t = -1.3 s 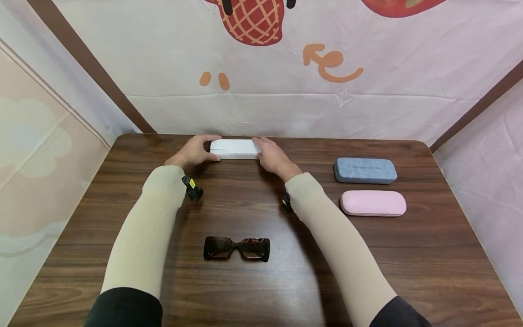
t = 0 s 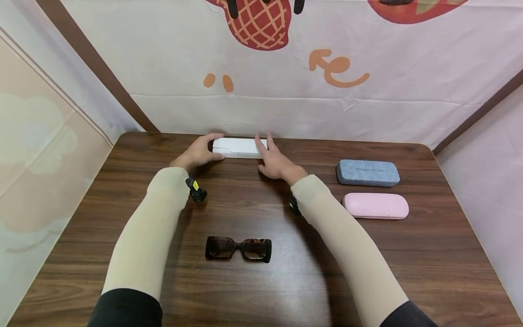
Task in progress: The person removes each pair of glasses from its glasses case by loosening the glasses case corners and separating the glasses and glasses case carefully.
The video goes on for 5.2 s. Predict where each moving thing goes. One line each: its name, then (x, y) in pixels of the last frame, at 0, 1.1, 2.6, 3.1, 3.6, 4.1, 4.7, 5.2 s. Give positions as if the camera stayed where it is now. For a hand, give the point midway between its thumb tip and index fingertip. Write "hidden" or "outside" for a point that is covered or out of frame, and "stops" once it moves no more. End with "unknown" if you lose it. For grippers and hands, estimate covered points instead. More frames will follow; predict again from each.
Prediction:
pink glasses case: (376, 206) (376, 206) (376, 206) (376, 206) (372, 217) stops
left hand: (214, 146) (242, 141) (336, 198) (349, 206) (350, 211) stops
right hand: (247, 150) (263, 165) (359, 206) (374, 217) (372, 215) stops

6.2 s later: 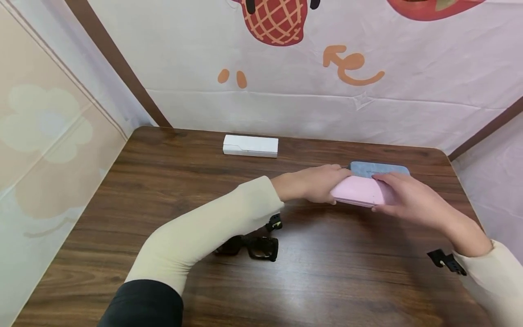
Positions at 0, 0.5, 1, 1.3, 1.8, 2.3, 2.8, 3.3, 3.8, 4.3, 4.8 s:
pink glasses case: (362, 192) (336, 187) (315, 191) (303, 193) (294, 198) (294, 200) (293, 201) (293, 200) (293, 200) stops
left hand: (334, 188) (310, 183) (288, 187) (277, 190) (268, 198) stops
right hand: (361, 193) (337, 189) (315, 192) (305, 195) (296, 199) (295, 202) (296, 203) (295, 201) (296, 201) (297, 200) (301, 198)

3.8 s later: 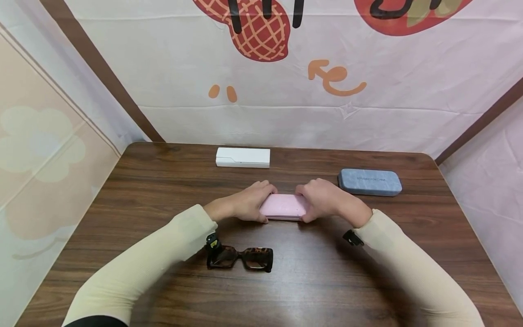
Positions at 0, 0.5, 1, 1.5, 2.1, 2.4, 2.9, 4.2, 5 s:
left hand: (263, 209) (263, 209) (264, 208) (263, 207) (266, 200) stops
right hand: (289, 208) (290, 207) (294, 205) (290, 200) (289, 196) (290, 196) (292, 190) (292, 186) (293, 180)

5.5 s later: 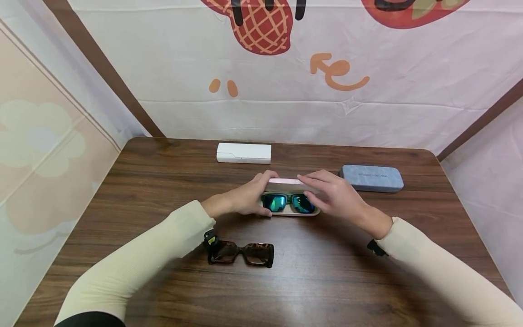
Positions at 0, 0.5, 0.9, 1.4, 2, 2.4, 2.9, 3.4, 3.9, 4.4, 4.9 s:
sunglasses with blue-green mirrored lenses: (289, 203) (289, 203) (287, 202) (287, 202) (287, 201) (288, 201) (288, 200) (292, 198) (303, 205) (306, 218) (308, 228)
right hand: (291, 186) (282, 199) (275, 199) (277, 197) (278, 198) (278, 200) (278, 201) (283, 200) (292, 205) (296, 219) (298, 227)

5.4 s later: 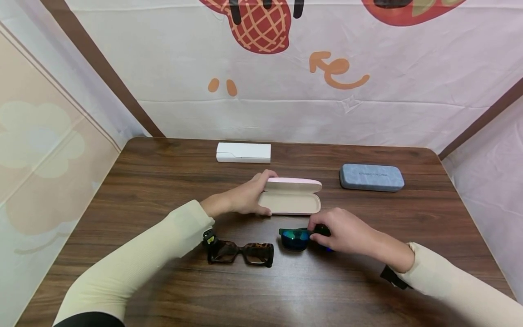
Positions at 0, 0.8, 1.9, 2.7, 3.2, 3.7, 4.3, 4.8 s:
sunglasses with blue-green mirrored lenses: (309, 238) (309, 252) stops
right hand: (300, 237) (299, 250) (298, 251) (298, 251) (295, 244) (294, 235) (292, 226) (291, 211)

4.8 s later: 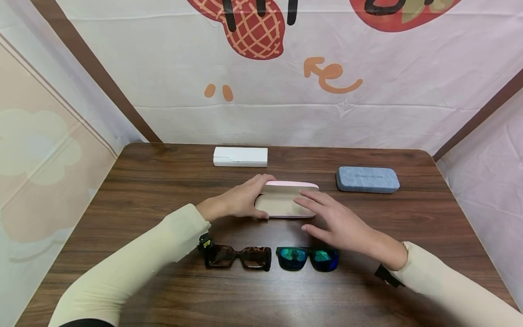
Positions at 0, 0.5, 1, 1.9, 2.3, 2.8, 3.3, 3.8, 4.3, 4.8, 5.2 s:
right hand: (288, 214) (290, 194) (293, 184) (292, 182) (291, 185) (289, 184) (288, 183) (288, 185) (287, 187) (288, 191) (287, 193)

